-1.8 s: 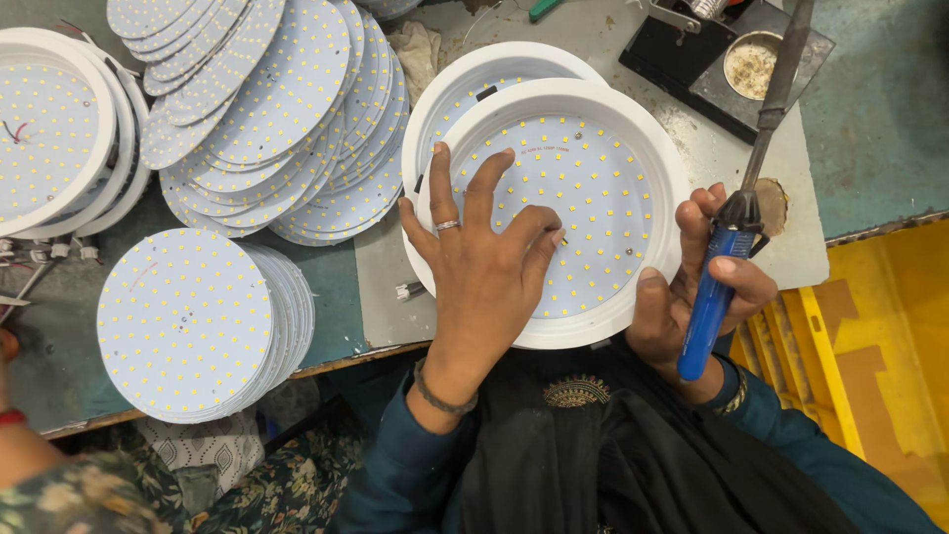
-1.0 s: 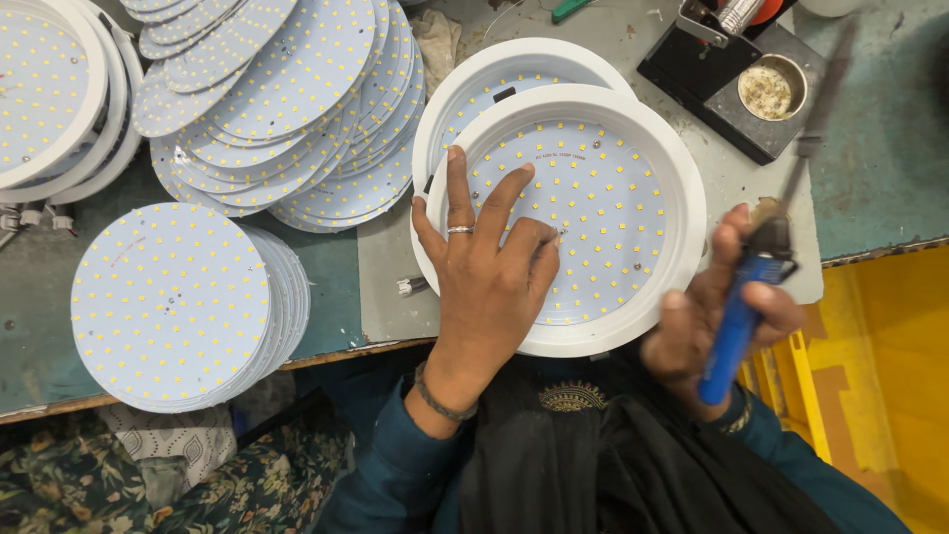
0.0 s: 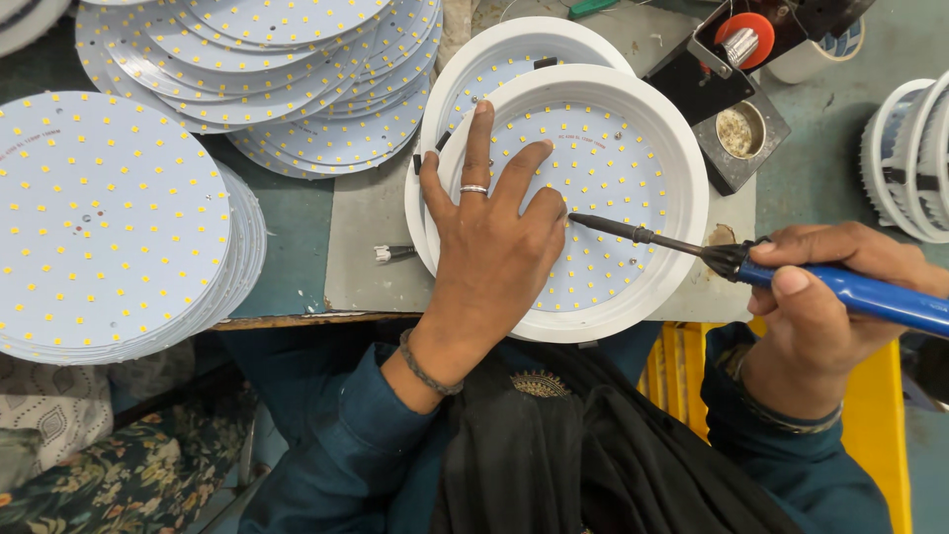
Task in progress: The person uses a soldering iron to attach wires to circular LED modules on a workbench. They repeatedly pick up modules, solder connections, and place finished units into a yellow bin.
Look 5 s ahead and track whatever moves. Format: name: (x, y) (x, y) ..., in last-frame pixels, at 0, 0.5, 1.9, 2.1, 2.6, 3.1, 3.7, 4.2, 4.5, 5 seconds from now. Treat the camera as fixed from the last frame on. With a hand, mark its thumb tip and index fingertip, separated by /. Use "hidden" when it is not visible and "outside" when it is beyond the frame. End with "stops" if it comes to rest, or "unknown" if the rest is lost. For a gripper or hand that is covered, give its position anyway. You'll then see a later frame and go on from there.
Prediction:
blue-handled soldering iron: (749, 267) (784, 262) (761, 266) (777, 247) (714, 193) (716, 135) (688, 191) (677, 207) (675, 221) (672, 219)
round LED module in white housing: (568, 203) (571, 203) (572, 203) (571, 201) (552, 208) (529, 186) (575, 164) (571, 188) (575, 193) (568, 189)
left hand: (558, 219)/(547, 217) (562, 220)/(553, 218) (563, 213)/(556, 214) (561, 215)/(553, 213) (534, 322)/(446, 227) (480, 70)/(475, 63) (557, 175)/(586, 165) (557, 188)/(546, 188) (560, 214)/(570, 208) (560, 215)/(554, 210)
right hand: (790, 270)/(778, 256) (845, 268)/(819, 257) (809, 264)/(812, 247) (835, 253)/(845, 239) (690, 264)/(715, 210) (667, 180)/(706, 136) (637, 248)/(686, 225) (634, 266)/(678, 245) (634, 272)/(677, 261) (628, 270)/(670, 261)

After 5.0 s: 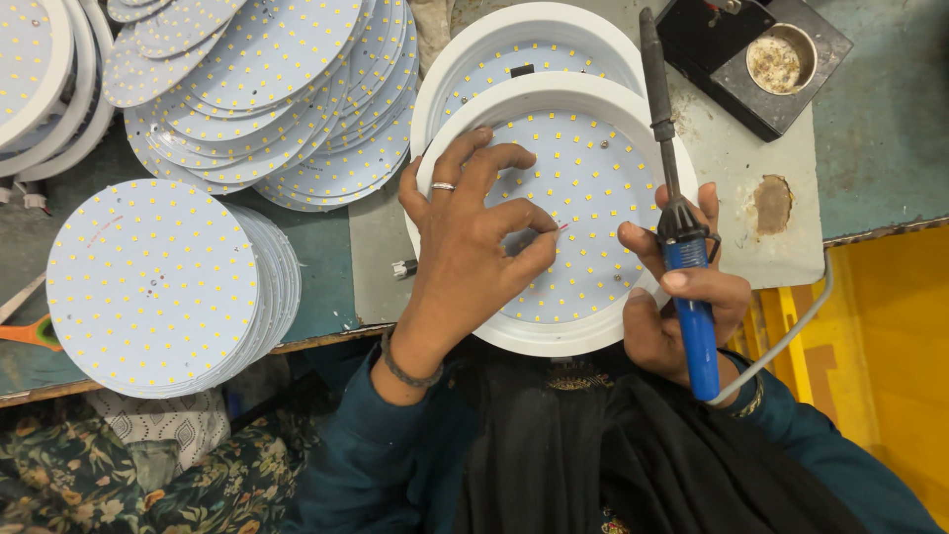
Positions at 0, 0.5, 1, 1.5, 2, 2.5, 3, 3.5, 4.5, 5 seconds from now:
blue-handled soldering iron: (681, 225) (683, 211) (688, 211) (873, 239) (726, 235) (717, 232) (727, 231) (758, 211) (754, 238) (768, 216)
round LED module in white housing: (556, 214) (547, 207) (541, 207) (538, 215) (528, 218) (525, 217) (524, 216) (522, 220) (550, 245) (575, 226)
left hand: (551, 243)/(543, 240) (550, 240)/(543, 235) (533, 232)/(523, 232) (525, 236)/(514, 238) (522, 234)/(508, 238) (520, 232)/(510, 236) (523, 233)/(511, 235) (518, 241)/(511, 236) outside outside
right hand: (643, 282)/(677, 278) (642, 274)/(680, 260) (639, 275)/(683, 265) (939, 324)/outside (729, 224)/(746, 206) (724, 216)/(734, 196) (740, 216)/(756, 201) (816, 196)/(816, 177) (681, 297)/(735, 263) (678, 276)/(735, 244)

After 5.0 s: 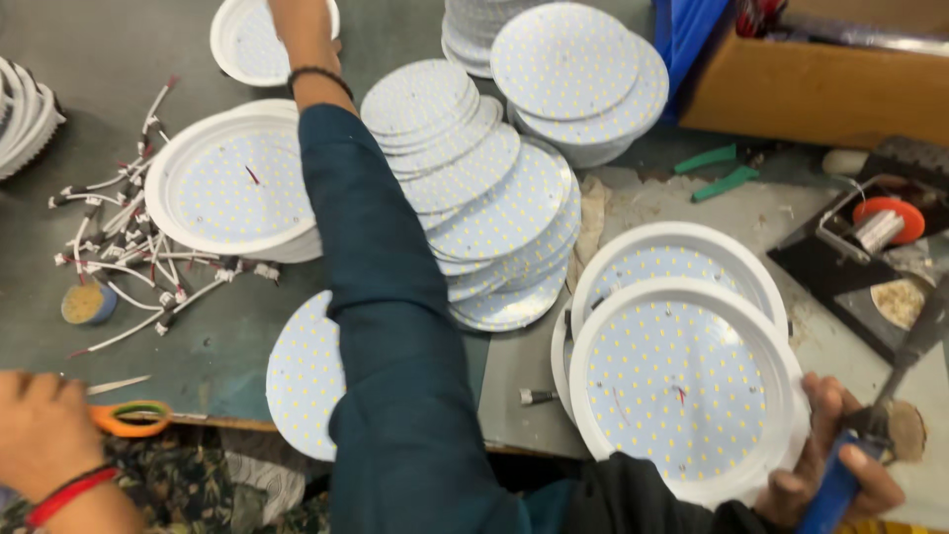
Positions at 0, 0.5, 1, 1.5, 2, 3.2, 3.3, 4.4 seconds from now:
blue-handled soldering iron: (872, 430) (847, 404) (825, 358) (826, 374) (825, 371) outside outside outside
round LED module in white housing: (687, 390) (685, 373) (689, 376) (689, 386) (685, 382) (681, 377) (679, 377) (678, 363)
left hand: (195, 361)/(199, 347) (650, 387)/(666, 375) (675, 385)/(682, 379) (675, 385)/(684, 376) (688, 400)/(684, 396) (664, 389)/(660, 386) (668, 391)/(661, 386) (676, 381)/(667, 376)
right hand: (782, 461)/(840, 447) (742, 435)/(837, 427) (765, 423)/(818, 382) (771, 434)/(823, 400) (774, 430)/(823, 397) outside outside outside

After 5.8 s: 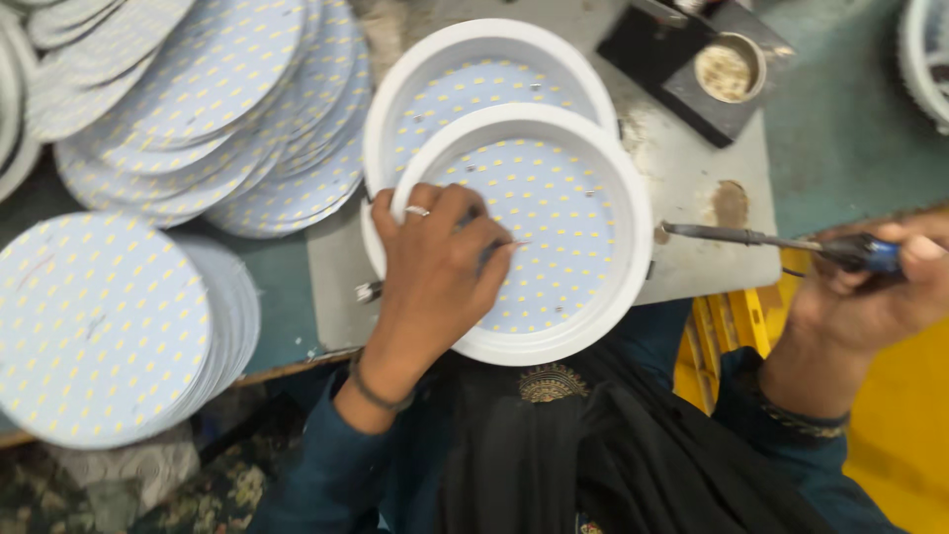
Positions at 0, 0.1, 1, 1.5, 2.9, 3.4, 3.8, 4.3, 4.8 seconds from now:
blue-handled soldering iron: (845, 252) (826, 254) (717, 232) (709, 234) (729, 240) (699, 253) (730, 242) (706, 239) (708, 218)
right hand: (918, 244)/(887, 251) (899, 250)/(862, 256) (764, 215)/(798, 200) (748, 225)/(766, 213) (773, 233)/(778, 228) (713, 249)/(720, 231) (772, 239)/(787, 227) (737, 234)/(737, 219) (748, 200)/(731, 204)

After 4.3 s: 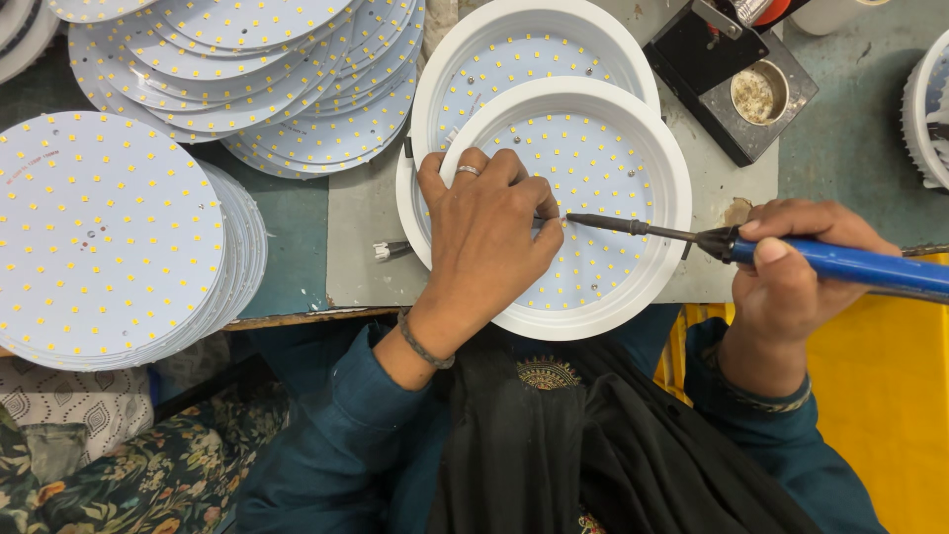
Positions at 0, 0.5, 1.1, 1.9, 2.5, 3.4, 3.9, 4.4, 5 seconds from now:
blue-handled soldering iron: (738, 246) (740, 228) (752, 242) (772, 178) (863, 151) (744, 199) (729, 209) (713, 208) (713, 202)
round LED module in white housing: (562, 209) (561, 210) (559, 211) (590, 207) (533, 166) (589, 212) (581, 216) (573, 217) (572, 218)
left hand: (554, 223)/(542, 218) (551, 219)/(541, 218) (549, 222)/(539, 221) (555, 121)/(559, 75) (406, 3)/outside (574, 232)/(592, 215) (562, 222)/(554, 220) (570, 244)/(570, 243) (577, 246)/(576, 249)
right hand: (773, 244)/(769, 231) (785, 213)/(761, 217) (798, 236)/(802, 229) (730, 240)/(731, 198) (741, 232)/(832, 182) (659, 261)/(732, 229) (656, 266)/(721, 238) (644, 269)/(706, 236) (645, 262)/(706, 226)

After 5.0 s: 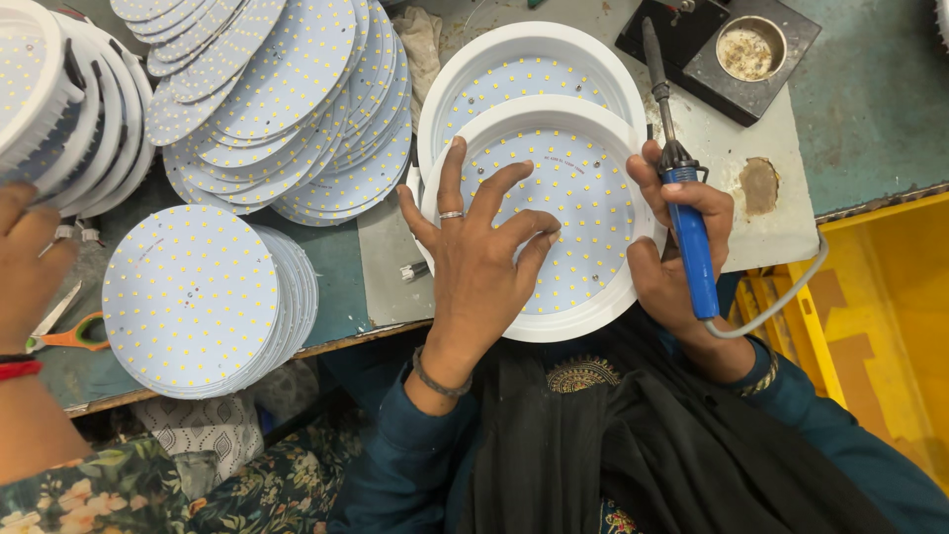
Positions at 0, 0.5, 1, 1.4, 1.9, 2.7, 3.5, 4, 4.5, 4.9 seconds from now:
blue-handled soldering iron: (679, 171) (674, 168) (690, 155) (676, 156) (691, 162) (708, 168) (701, 165) (707, 164) (804, 220) (747, 243)
round LED module in white housing: (544, 218) (544, 223) (553, 206) (543, 204) (524, 200) (569, 220) (565, 224) stops
left hand: (552, 241)/(549, 243) (540, 255)/(532, 214) (568, 218)/(548, 223) (556, 203)/(555, 194) (487, 234)/(486, 226) (563, 238)/(548, 242) (553, 242)/(552, 240) stops
right hand: (640, 243)/(668, 195) (638, 238)/(664, 194) (650, 228)/(681, 180) (654, 225)/(666, 173) (665, 236)/(685, 181) (667, 241)/(693, 195) (668, 240)/(691, 192) (664, 232)/(701, 189) (883, 245)/(893, 196) (773, 232)/(780, 218)

